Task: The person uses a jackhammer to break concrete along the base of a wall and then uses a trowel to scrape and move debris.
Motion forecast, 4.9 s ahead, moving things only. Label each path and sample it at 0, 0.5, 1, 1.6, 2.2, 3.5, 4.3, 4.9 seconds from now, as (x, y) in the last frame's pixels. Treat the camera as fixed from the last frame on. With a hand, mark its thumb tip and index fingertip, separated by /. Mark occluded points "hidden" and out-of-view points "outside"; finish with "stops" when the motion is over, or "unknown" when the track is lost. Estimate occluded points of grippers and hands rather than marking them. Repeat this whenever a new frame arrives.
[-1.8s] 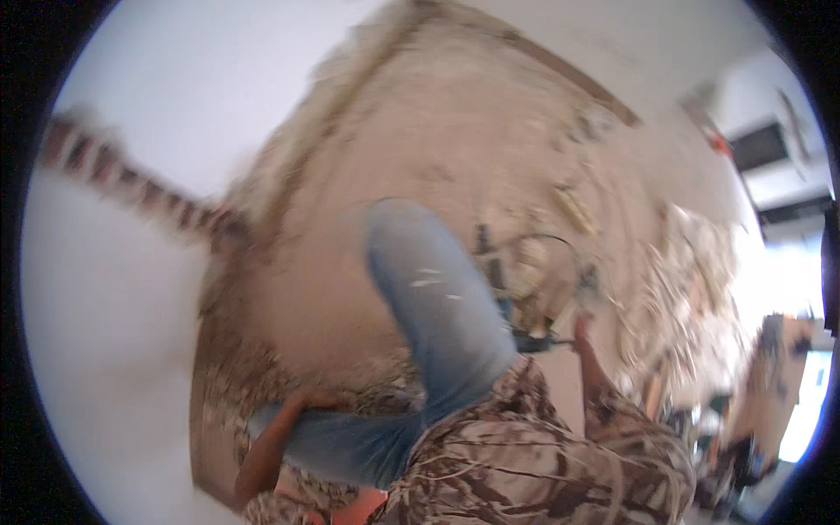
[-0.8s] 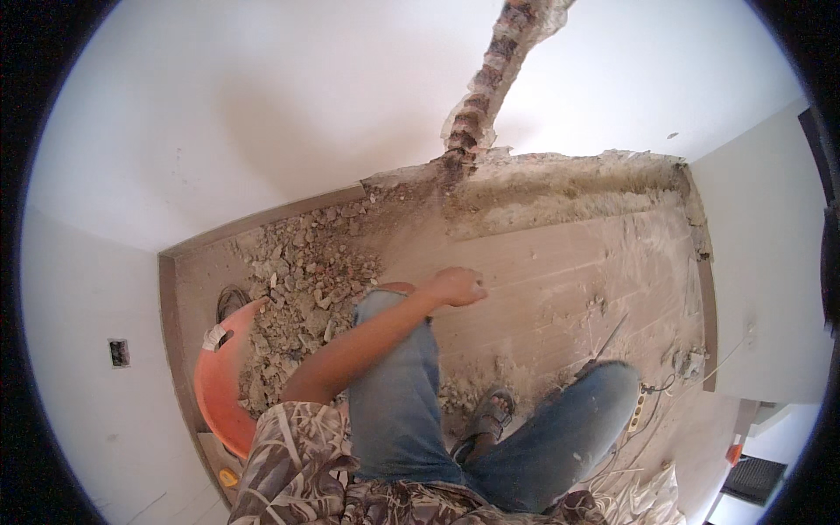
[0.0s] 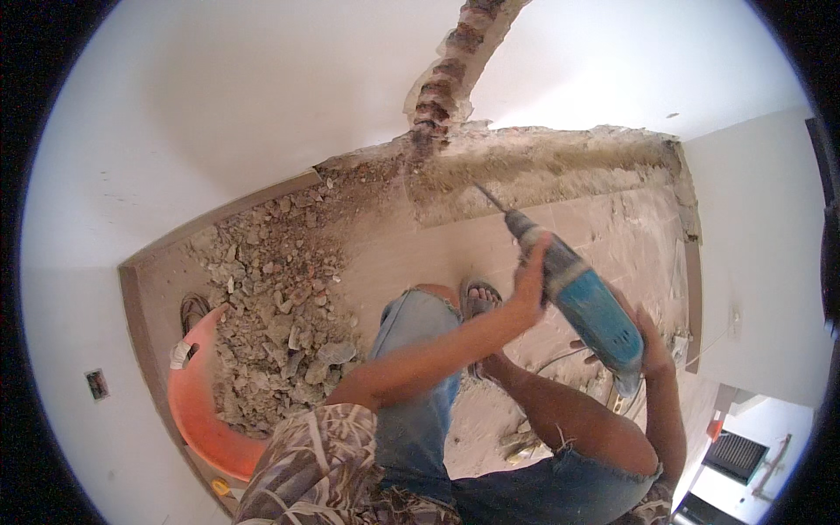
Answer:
teal electric jackhammer: (581, 297) (514, 224) (453, 190) (452, 121) (464, 88) (380, 225) (440, 211) (389, 274)
left hand: (545, 239)/(554, 245) (473, 182)/(500, 196) (459, 165)/(482, 174) (454, 115)/(487, 118) (444, 88)/(481, 84) (420, 166)/(456, 166) (442, 144)/(479, 144) (431, 181)/(468, 181)
right hand: (630, 322)/(604, 289) (555, 337)/(575, 268) (518, 306)/(544, 231) (531, 186)/(556, 130) (519, 104)/(536, 83) (493, 289)/(501, 214) (520, 243)/(536, 170) (507, 331)/(513, 253)

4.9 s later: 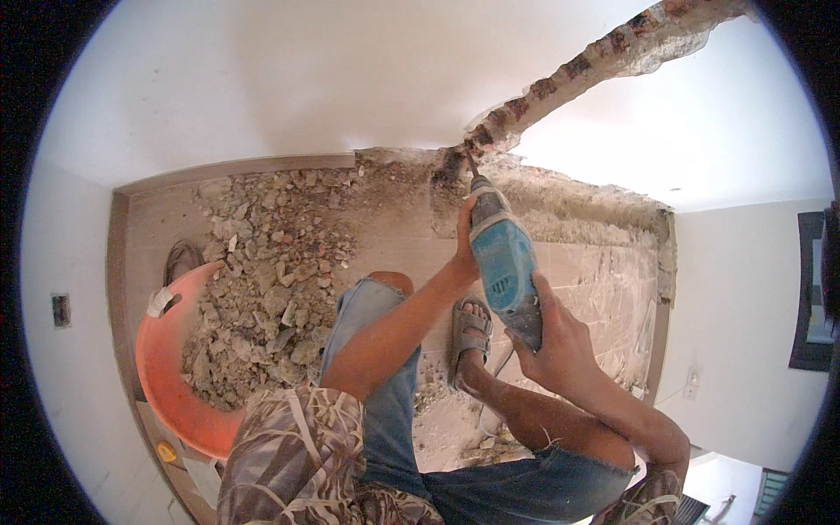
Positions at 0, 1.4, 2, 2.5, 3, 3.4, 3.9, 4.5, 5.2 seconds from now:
teal electric jackhammer: (503, 260) (500, 229) (547, 182) (461, 250) (434, 243) (433, 218) (448, 274) (441, 265) (457, 292)
left hand: (469, 194)/(502, 203) (462, 177)/(495, 182) (486, 137)/(525, 145) (432, 184)/(465, 197) (420, 181)/(448, 196) (416, 163)/(448, 180) (437, 203)/(452, 217) (436, 200)/(447, 211) (457, 223)/(459, 235)
right hand: (521, 338)/(543, 272) (520, 304)/(537, 232) (569, 228)/(591, 167) (472, 330)/(509, 262) (426, 316)/(471, 258) (424, 290)/(469, 229) (436, 345)/(482, 302) (429, 329)/(477, 291) (449, 360)/(489, 325)

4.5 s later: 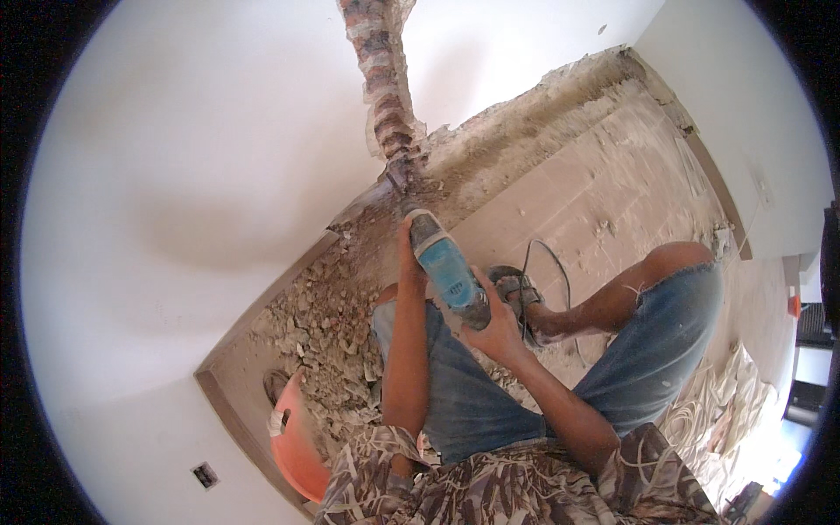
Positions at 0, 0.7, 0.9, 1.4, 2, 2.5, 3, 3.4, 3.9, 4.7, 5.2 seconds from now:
teal electric jackhammer: (444, 265) (473, 276) (463, 275) (446, 268) (447, 262) (480, 266) (446, 261) (440, 256) (466, 259) (453, 188) (451, 130)
left hand: (408, 217)/(426, 217) (436, 222)/(452, 225) (422, 223)/(439, 225) (410, 219)/(430, 221) (415, 215)/(431, 217) (444, 214)/(463, 220) (408, 211)/(430, 215) (402, 209)/(422, 210) (425, 204)/(445, 205) (397, 162)/(428, 149) (394, 147)/(420, 123)
right hand: (461, 323)/(480, 268) (495, 337)/(511, 288) (484, 334)/(496, 282) (471, 324)/(481, 269) (461, 318)/(483, 268) (498, 330)/(516, 278) (463, 319)/(480, 267) (461, 313)/(470, 258) (486, 315)/(504, 265) (486, 230)/(480, 171) (489, 154)/(466, 112)

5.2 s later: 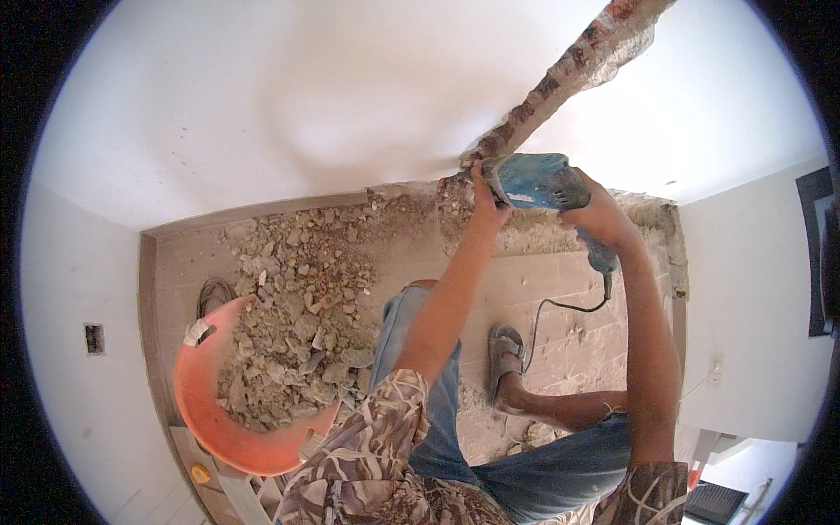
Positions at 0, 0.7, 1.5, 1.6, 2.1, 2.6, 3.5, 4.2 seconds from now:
teal electric jackhammer: (535, 182) (521, 249) (537, 183) (538, 174) (529, 157) (560, 232) (524, 233) (494, 225)
left hand: (475, 163)/(505, 159) (471, 204)/(504, 205) (478, 161)/(507, 157) (477, 158)/(506, 153) (492, 155)/(497, 148) (499, 210)/(526, 205) (469, 202)/(503, 197) (451, 202)/(482, 192)
right hand: (564, 221)/(561, 179) (551, 308)/(554, 246) (570, 217)/(566, 169) (574, 207)/(566, 160) (569, 184)/(552, 148) (598, 272)/(602, 216) (563, 283)/(559, 220) (529, 270)/(524, 212)

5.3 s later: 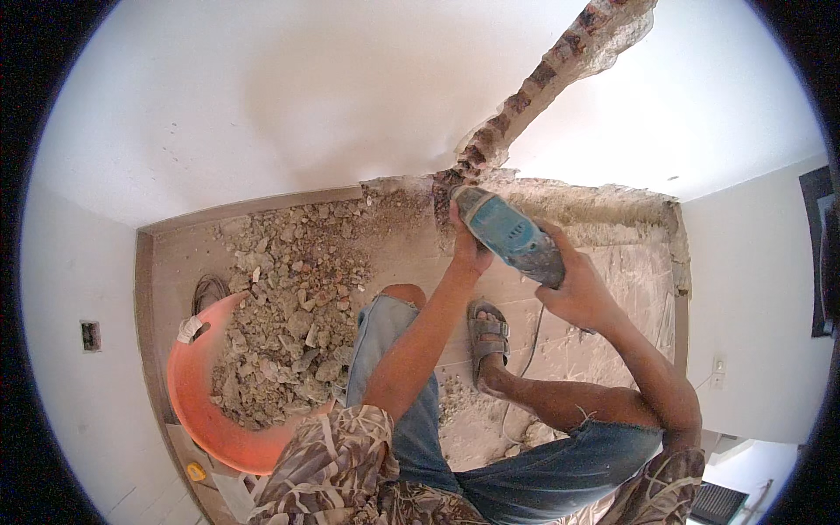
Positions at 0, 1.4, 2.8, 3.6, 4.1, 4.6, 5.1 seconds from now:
teal electric jackhammer: (504, 232) (507, 238) (519, 289) (509, 306) (479, 316) stops
left hand: (446, 203)/(489, 195) (484, 223)/(503, 212) (483, 231)/(499, 246) (491, 247)/(488, 263) (459, 247)/(473, 268) (446, 244)/(467, 263) (446, 243)/(468, 260)
right hand: (542, 286)/(540, 221) (549, 293)/(545, 232) (538, 343)/(551, 297) (512, 355)/(532, 327) (495, 382)/(503, 327) (490, 382)/(490, 329) (497, 370)/(496, 323)

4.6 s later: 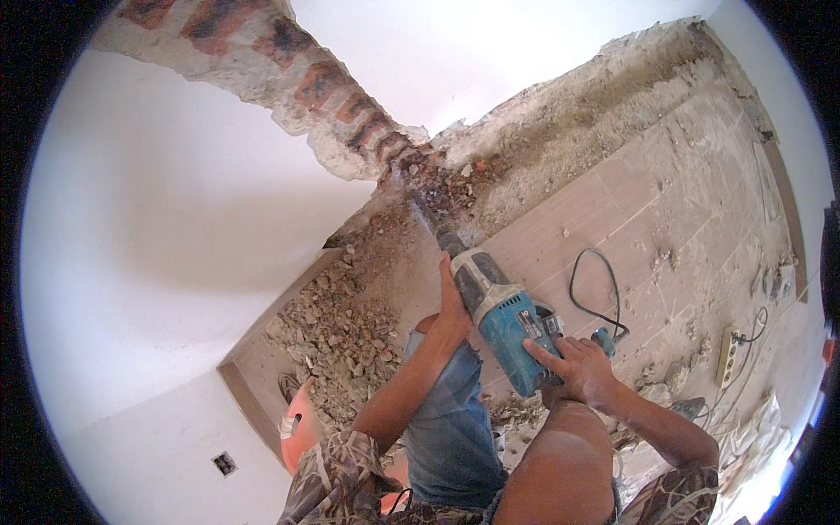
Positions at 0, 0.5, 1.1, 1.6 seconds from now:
teal electric jackhammer: (505, 325) (511, 322) (538, 279) (546, 279)
left hand: (444, 252)/(483, 256) (445, 250)/(483, 251) (456, 231)/(495, 228) (462, 238)/(504, 236)
right hand: (552, 395)/(527, 343) (557, 380)/(531, 335) (588, 341)/(577, 279) (595, 340)/(585, 279)

